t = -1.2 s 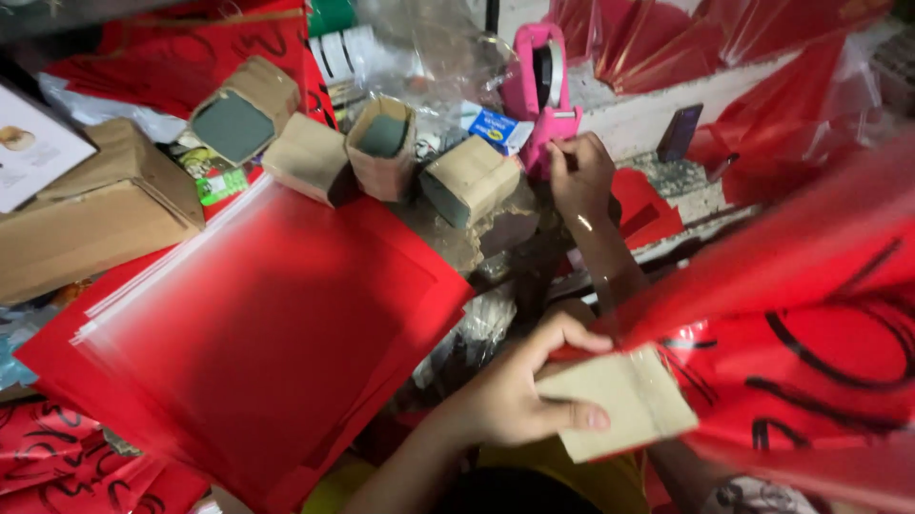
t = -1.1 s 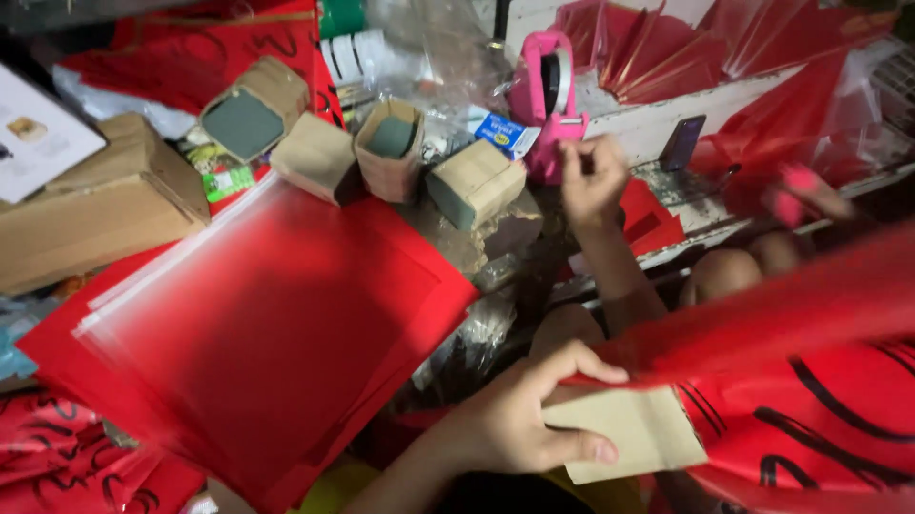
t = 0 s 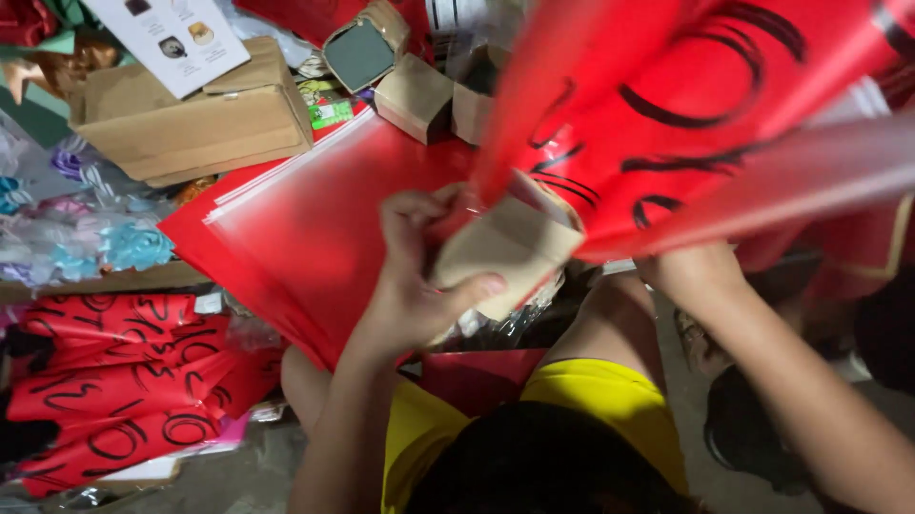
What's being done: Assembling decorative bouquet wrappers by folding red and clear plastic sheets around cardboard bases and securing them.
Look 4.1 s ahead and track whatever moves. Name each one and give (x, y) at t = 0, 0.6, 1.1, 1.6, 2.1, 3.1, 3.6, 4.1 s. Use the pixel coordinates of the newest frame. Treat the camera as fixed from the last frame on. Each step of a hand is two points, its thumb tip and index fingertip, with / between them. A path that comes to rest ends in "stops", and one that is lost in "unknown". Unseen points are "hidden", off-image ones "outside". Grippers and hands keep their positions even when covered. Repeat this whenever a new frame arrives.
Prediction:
red and clear bouquet wrapper with cardboard base: (615, 157) (586, 149) (606, 141) (599, 130) (583, 195) (470, 202) (455, 199) (220, 191)
left hand: (495, 283)/(439, 217) (499, 264)/(443, 217) (556, 265)/(515, 214) (577, 285)/(497, 225) (537, 314)/(527, 282) (484, 341)/(432, 296) (498, 336)/(445, 315) (334, 339)/(310, 321)
right hand: (610, 241)/(622, 241) (624, 320)/(633, 317) (556, 275)/(563, 261) (586, 287)/(619, 241) (559, 331)/(554, 296) (515, 364)/(518, 277) (517, 333)/(554, 264) (507, 329)/(511, 275)

